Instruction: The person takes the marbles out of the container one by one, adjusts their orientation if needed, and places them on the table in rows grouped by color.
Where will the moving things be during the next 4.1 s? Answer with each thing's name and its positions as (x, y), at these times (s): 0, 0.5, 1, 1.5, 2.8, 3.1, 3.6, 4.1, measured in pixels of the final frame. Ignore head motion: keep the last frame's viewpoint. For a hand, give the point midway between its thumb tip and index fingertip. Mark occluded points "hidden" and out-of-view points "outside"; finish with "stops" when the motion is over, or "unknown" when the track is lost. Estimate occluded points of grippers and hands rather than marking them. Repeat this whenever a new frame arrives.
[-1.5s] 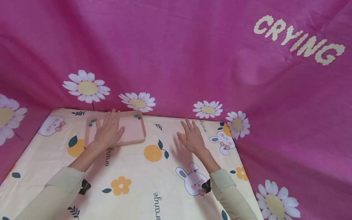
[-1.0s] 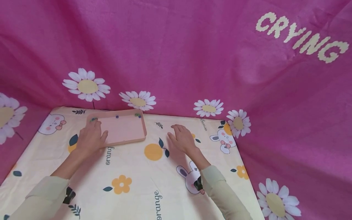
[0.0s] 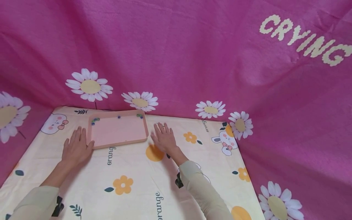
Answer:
pink rectangular tray: (118, 129) (118, 129) (117, 128) (118, 129) hidden (126, 131) (133, 131) (142, 131)
dark brownish glass marble: hidden hidden hidden hidden hidden (134, 144) (145, 144) (160, 144)
right hand: (157, 128) (151, 128) stops

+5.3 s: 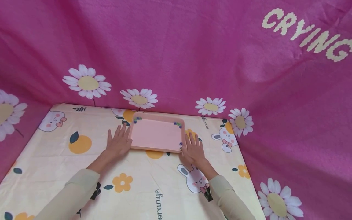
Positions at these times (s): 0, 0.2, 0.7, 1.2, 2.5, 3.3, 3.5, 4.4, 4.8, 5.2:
pink rectangular tray: (157, 133) (159, 133) (165, 136) (172, 139) (178, 141) stops
dark brownish glass marble: (180, 149) (183, 150) (188, 153) (194, 156) (200, 159) stops
right hand: (186, 138) (188, 138) (193, 141) (199, 145) (205, 148) (205, 147) (205, 144) (179, 132) (175, 130) (173, 128)

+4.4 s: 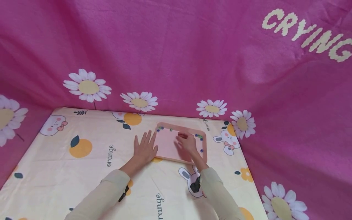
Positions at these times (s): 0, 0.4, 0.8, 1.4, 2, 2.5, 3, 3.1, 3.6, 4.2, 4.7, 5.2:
green glass marble: (171, 130) (171, 130) (171, 130) (171, 131) (172, 132) (172, 137) (164, 153) (163, 157) (153, 175) (150, 179) stops
right hand: (180, 134) (176, 133) (174, 131) (173, 130) (175, 132) (174, 136) (166, 151) (164, 155) (156, 172) (152, 177) (152, 177) (159, 164)

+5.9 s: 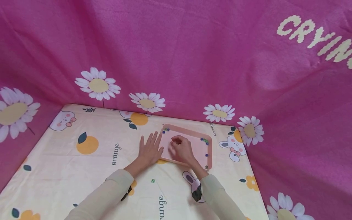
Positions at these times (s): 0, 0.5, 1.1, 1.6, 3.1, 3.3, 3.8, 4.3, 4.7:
right hand: (174, 139) (170, 133) (169, 131) (169, 129) (167, 128) (167, 128) (167, 128) (169, 126) (173, 128)

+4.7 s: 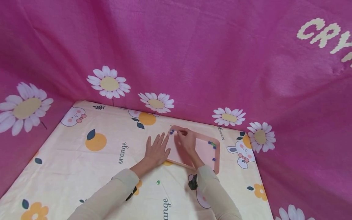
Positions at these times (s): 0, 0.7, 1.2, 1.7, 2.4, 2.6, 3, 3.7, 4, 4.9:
green glass marble: (178, 131) (176, 149) (169, 170) (167, 181) stops
right hand: (180, 130) (177, 148) (172, 169) (169, 180) (168, 182) (167, 181) (167, 181) (166, 181) (167, 180) (204, 154)

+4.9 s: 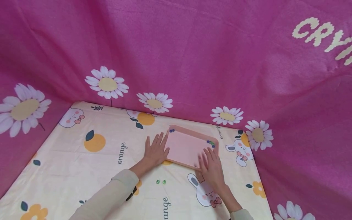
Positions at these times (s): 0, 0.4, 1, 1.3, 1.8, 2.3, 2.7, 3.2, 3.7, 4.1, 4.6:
right hand: (203, 153) (211, 154) (209, 155) unknown

